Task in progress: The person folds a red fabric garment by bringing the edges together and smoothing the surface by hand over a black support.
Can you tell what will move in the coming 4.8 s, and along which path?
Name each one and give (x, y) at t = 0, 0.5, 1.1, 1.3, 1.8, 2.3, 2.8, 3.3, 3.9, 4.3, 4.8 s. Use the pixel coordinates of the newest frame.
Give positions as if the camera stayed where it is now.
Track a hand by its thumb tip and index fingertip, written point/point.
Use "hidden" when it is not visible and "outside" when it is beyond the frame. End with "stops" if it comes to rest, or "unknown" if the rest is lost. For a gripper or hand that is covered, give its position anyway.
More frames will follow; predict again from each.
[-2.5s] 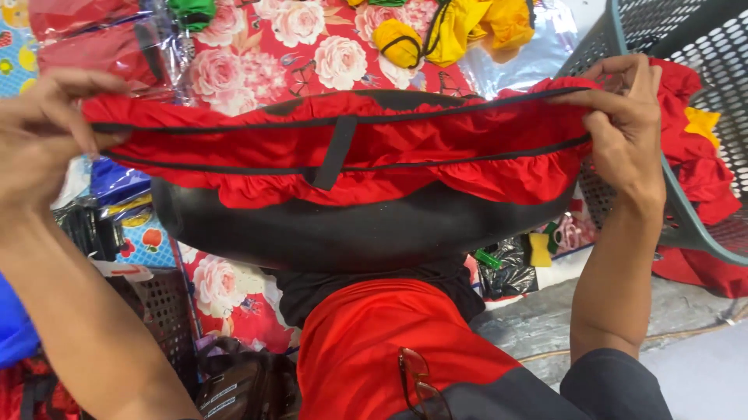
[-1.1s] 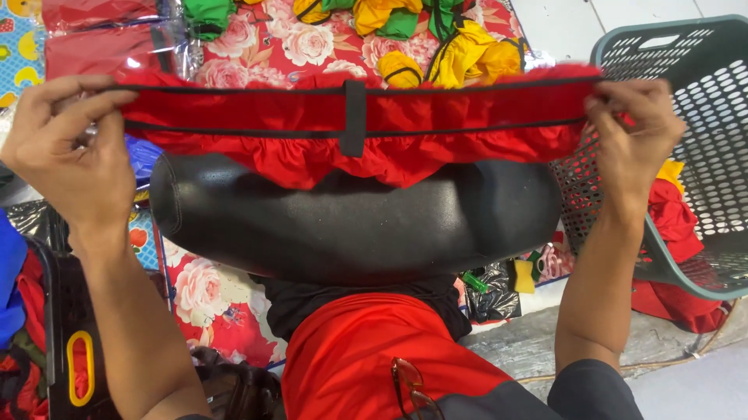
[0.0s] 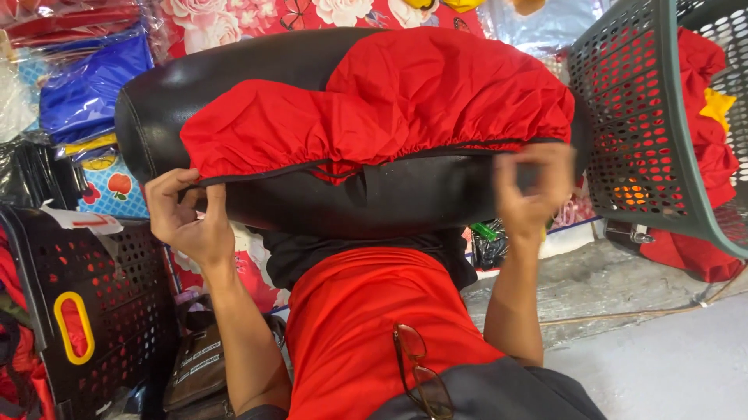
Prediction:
red fabric cover with black elastic trim: (380, 107) (380, 100) (381, 92) (381, 84) (375, 102) (392, 105) (367, 103) (381, 115) (394, 118) stops
left hand: (213, 166)/(194, 173) (230, 167)/(208, 179) (267, 230)/(245, 241) (253, 231)/(235, 236) (217, 201)/(198, 214) (197, 213)/(189, 212) (106, 147)/(93, 141) (208, 169)/(192, 171) (228, 174)/(195, 164) (241, 196)/(219, 195) (228, 179)/(210, 182)
right hand: (504, 150)/(514, 158) (319, 172)/(300, 154) (287, 161)/(267, 131) (271, 161)/(250, 127) (339, 251)/(320, 217) (549, 152)/(562, 140) (629, 117)/(649, 131) (552, 163)/(565, 157) (581, 156)/(590, 154) (567, 159)/(574, 157) (567, 164)/(568, 158)

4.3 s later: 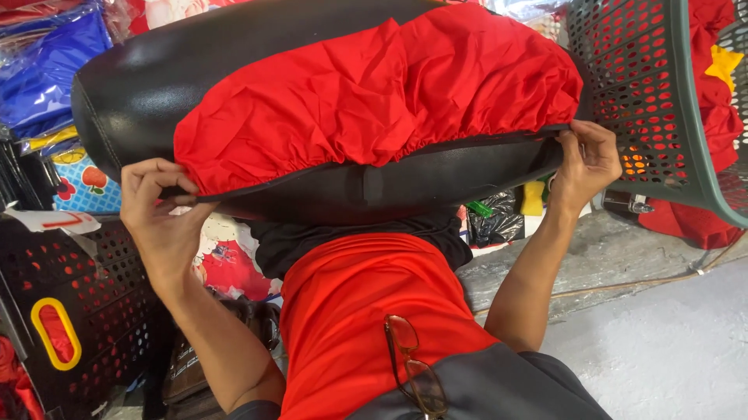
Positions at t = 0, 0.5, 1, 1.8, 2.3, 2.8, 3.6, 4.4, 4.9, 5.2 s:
red fabric cover with black elastic trim: (380, 96) (378, 96) (386, 97) (363, 92) (354, 56) (369, 67) (376, 75) (380, 71) (371, 65) (363, 73)
left hand: (216, 186)/(191, 187) (201, 168)/(181, 173) (193, 199)/(145, 168) (178, 95)/(168, 109) (161, 62)/(137, 59) (164, 129)/(144, 124) (212, 180)/(192, 177) (341, 147)/(341, 135) (344, 156)/(345, 144) (340, 158)/(342, 146)
right hand: (567, 130)/(575, 127) (566, 134)/(567, 129) (587, 123)/(595, 112) outside/(470, 10) (533, 11)/outside (540, 152)/(570, 123) (524, 197)/(543, 190) (383, 126)/(377, 123) stops

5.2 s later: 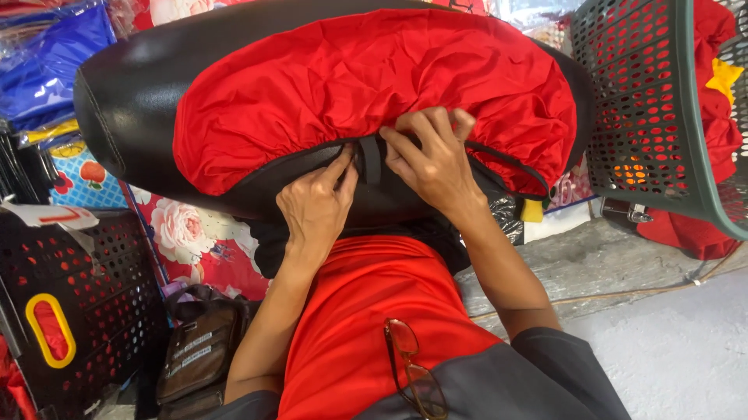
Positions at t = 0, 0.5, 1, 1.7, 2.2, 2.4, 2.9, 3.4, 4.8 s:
red fabric cover with black elastic trim: (374, 76) (381, 71) (391, 72) (375, 77) (374, 74) (366, 76) (365, 78) (368, 80) (373, 77)
left hand: (347, 161)/(349, 148) (347, 158)/(349, 143) (348, 152)/(351, 141) (348, 155)/(358, 144) (267, 199)/(270, 190) (257, 183)/(257, 175) (257, 166)/(256, 163) (246, 173)/(251, 174) (208, 201)/(190, 191)
right hand: (391, 132)/(383, 130) (392, 139)/(382, 133) (396, 138)/(377, 135) (382, 151)/(362, 137) (382, 154)/(362, 145) stops

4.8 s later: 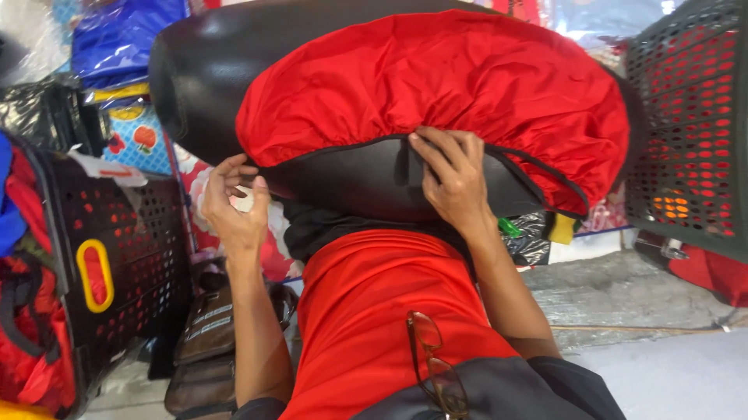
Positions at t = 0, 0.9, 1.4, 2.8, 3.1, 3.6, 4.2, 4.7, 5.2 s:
red fabric cover with black elastic trim: (430, 76) (463, 76) (450, 78) (516, 82) (513, 84) (513, 87) (516, 86) (511, 88) (457, 71)
left hand: (255, 175)/(239, 163) (246, 134)/(235, 147) (246, 134)/(243, 153) (443, 138)/(437, 139) (401, 126)/(405, 126) (404, 133)/(418, 133) (403, 133)/(414, 126) (393, 126)/(383, 124) (315, 121)/(380, 139)
right hand: (430, 153)/(411, 139) (450, 148)/(428, 138) (350, 141)/(344, 139) (521, 127)/(537, 119) (528, 148)/(555, 137) (530, 156)/(547, 139) (533, 152)/(559, 138) (458, 141)/(467, 125) (443, 133)/(432, 129)

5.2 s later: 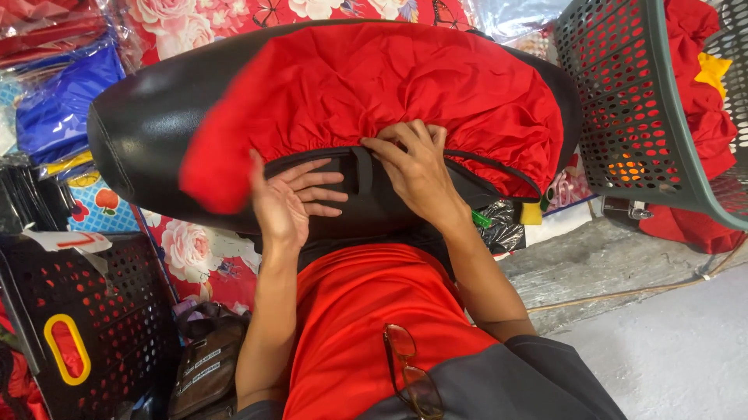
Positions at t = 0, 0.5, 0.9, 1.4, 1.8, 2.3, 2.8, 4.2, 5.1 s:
red fabric cover with black elastic trim: (380, 87) (370, 87) (370, 84) (371, 86) (371, 86) (366, 88) stops
left hand: (254, 159)/(327, 162) (341, 169)/(340, 171) (373, 184)/(362, 168) (372, 150)/(348, 134) (366, 166)/(368, 161) (355, 169)/(359, 168) (354, 169)/(358, 165) (354, 183)/(362, 162) (343, 162)/(350, 153)
right hand: (378, 147)/(366, 146) (378, 139)/(369, 137) (389, 135)/(378, 130) (390, 143)/(375, 138) (395, 142)/(367, 129) (372, 156)/(358, 143) (370, 145)/(361, 143) (365, 141)/(364, 146) (365, 158)/(363, 159)

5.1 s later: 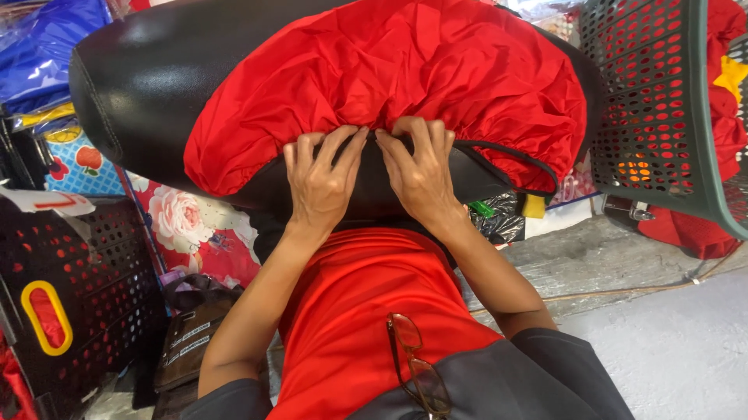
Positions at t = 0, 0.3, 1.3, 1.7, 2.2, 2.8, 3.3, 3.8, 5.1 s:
red fabric cover with black elastic trim: (386, 64) (383, 68) (405, 62) (405, 64) (404, 63) (401, 62) (399, 63) (398, 61) (464, 74)
left hand: (357, 139)/(365, 131) (353, 142)/(362, 135) (227, 164)/(183, 128) (232, 153)/(213, 172) (218, 158)/(200, 158) (246, 159)/(219, 157) (203, 149)/(206, 165) (186, 146)/(198, 152) (501, 129)/(494, 143)
right hand: (381, 137)/(379, 138) (377, 142)/(367, 136) (375, 145)/(369, 130) (371, 144)/(368, 133) (371, 139)/(369, 135) (368, 138)/(367, 136) (364, 129)/(366, 132) (364, 135)/(363, 136) (372, 164)/(373, 145)

